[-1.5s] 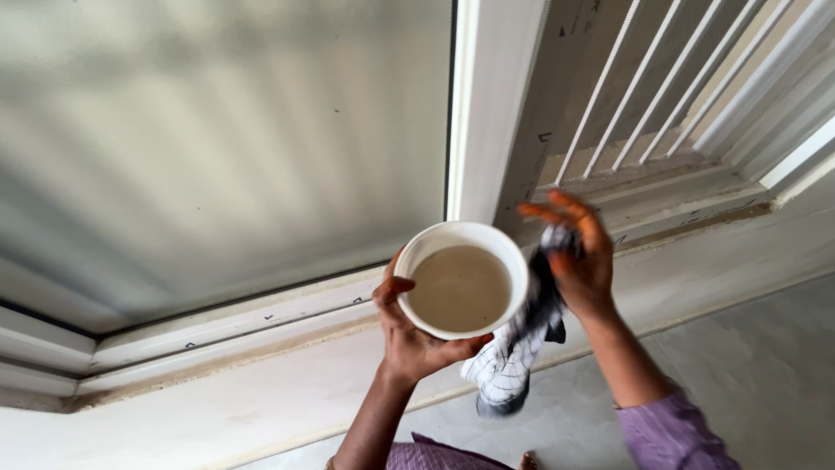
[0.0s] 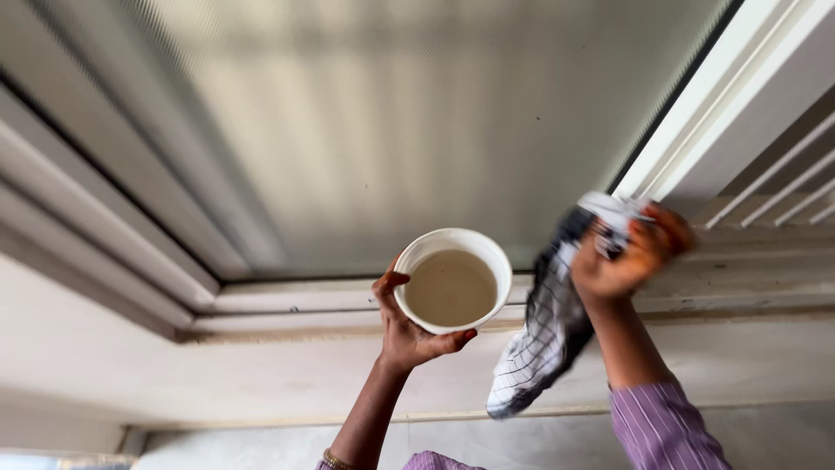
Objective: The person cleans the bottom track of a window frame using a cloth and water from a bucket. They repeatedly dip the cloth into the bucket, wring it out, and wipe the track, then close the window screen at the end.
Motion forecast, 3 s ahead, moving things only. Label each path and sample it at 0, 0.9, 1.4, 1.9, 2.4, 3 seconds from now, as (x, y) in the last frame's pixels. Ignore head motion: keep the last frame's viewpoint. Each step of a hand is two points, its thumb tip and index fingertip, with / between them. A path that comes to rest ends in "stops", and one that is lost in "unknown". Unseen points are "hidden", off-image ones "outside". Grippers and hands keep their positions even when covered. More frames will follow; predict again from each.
small white plastic bucket: (451, 281) (489, 294) (484, 290) (484, 278) (435, 334) (428, 377)
white and grey checked cloth: (558, 303) (610, 260) (613, 273) (701, 198) (513, 353) (430, 456)
left hand: (471, 331)/(405, 275) (489, 349)/(442, 272) (487, 343)/(439, 271) (490, 333)/(441, 262) (446, 390)/(389, 328) (398, 394)/(380, 346)
right hand: (599, 221)/(629, 221) (596, 192)/(653, 153) (623, 199)/(661, 173) (780, 83)/outside (515, 289)/(499, 271) (464, 379)/(462, 385)

